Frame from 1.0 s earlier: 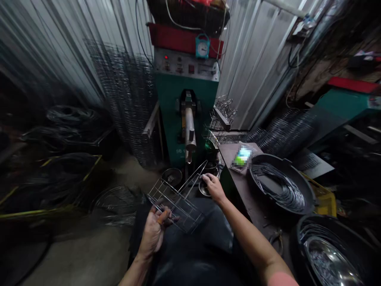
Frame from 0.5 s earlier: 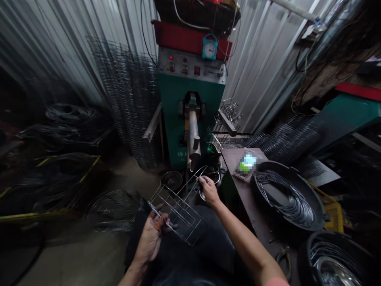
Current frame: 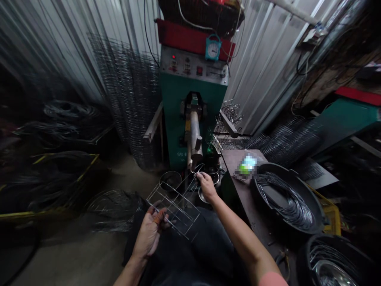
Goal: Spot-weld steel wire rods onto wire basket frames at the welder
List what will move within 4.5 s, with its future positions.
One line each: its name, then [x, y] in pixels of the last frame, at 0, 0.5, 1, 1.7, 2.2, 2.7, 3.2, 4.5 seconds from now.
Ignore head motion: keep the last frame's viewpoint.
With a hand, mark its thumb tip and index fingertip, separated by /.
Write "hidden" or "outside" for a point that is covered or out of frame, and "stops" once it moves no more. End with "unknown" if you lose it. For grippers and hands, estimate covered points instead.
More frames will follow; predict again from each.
wire basket with handle: [174, 209] [172, 207] [172, 206] [142, 237] hidden hidden hidden hidden
round wire basket frame: [110, 210] [110, 210] [110, 210] [110, 210] [110, 210] [110, 210] hidden [178, 226]
left hand: [167, 211]/[160, 203] [167, 210]/[159, 201] [167, 209]/[158, 201] [140, 251]/[131, 229] unknown
right hand: [197, 174]/[196, 179] [200, 204]/[197, 203] [197, 205]/[195, 205] [212, 223]/[208, 215] unknown

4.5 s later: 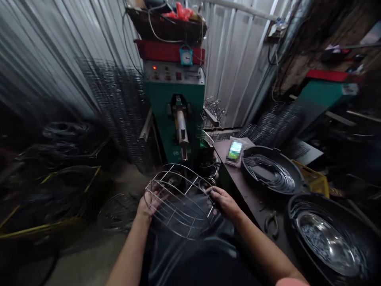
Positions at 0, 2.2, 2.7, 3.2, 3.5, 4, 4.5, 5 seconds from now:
round wire basket frame: [180, 202] hidden hidden [177, 185] [180, 184] [180, 179] stops
bent steel wire rods: hidden [280, 146] [250, 151] [217, 159] [202, 161] [198, 159] stops
right hand: [212, 192]/[206, 195] [295, 147]/[291, 148] [253, 154]/[252, 151] [221, 162]/[219, 162] [210, 164]/[209, 165] [205, 160]/[204, 162] [204, 158]/[203, 160] [207, 157]/[205, 157]

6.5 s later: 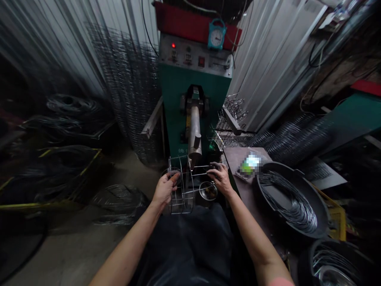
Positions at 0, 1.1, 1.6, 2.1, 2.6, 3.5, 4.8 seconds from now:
round wire basket frame: [181, 186] [181, 181] [186, 218] [180, 237] [167, 225] [176, 210] [182, 189]
bent steel wire rods: [204, 170] [204, 166] [216, 182] [209, 200] [217, 202] [202, 195] [201, 174]
left hand: [181, 174]/[179, 174] [182, 167]/[179, 167] [167, 196]/[175, 189] outside/[169, 258] [156, 247]/[156, 229] [174, 200]/[170, 200] [181, 177]/[177, 180]
right hand: [209, 173]/[206, 173] [207, 168]/[205, 167] [196, 227]/[189, 225] [211, 177]/[197, 194] [244, 208]/[241, 198] [206, 190]/[206, 190] [202, 171]/[204, 172]

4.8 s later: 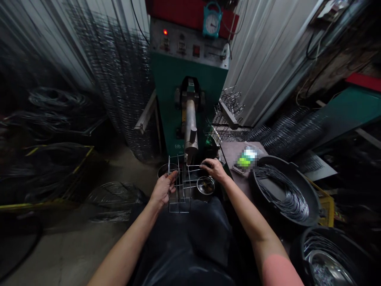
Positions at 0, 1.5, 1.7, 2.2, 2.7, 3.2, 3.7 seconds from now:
left hand: [178, 172]/[174, 175] [181, 173]/[175, 175] [180, 171]/[175, 174] [179, 169]/[173, 173] [178, 170]/[172, 174] [179, 168]/[172, 172] [179, 163]/[172, 168]

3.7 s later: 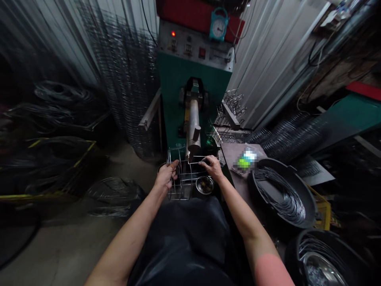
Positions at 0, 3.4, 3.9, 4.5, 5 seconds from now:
round wire basket frame: [180, 175] hidden hidden outside [174, 269]
bent steel wire rods: [198, 161] hidden [199, 201] [197, 174] [190, 172]
right hand: [199, 162]/[202, 163] [254, 157]/[254, 150] [228, 212]/[215, 187] [223, 184]/[213, 176] [203, 177]/[201, 179]

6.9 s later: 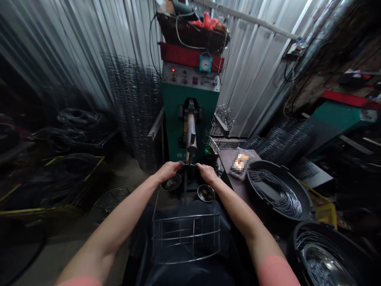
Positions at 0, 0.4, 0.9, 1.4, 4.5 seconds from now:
round wire basket frame: [186, 238] [186, 236] [182, 238] [178, 239] [176, 206]
bent steel wire rods: [189, 164] [189, 164] [189, 164] [189, 165] [199, 176]
left hand: [181, 169]/[185, 166] [181, 167]/[185, 167] [181, 167]/[183, 166] [181, 167]/[183, 167] [174, 214]/[166, 204]
right hand: [200, 169]/[196, 166] [198, 168]/[195, 167] [198, 168]/[196, 167] [198, 168]/[198, 171] [326, 274]/[325, 273]

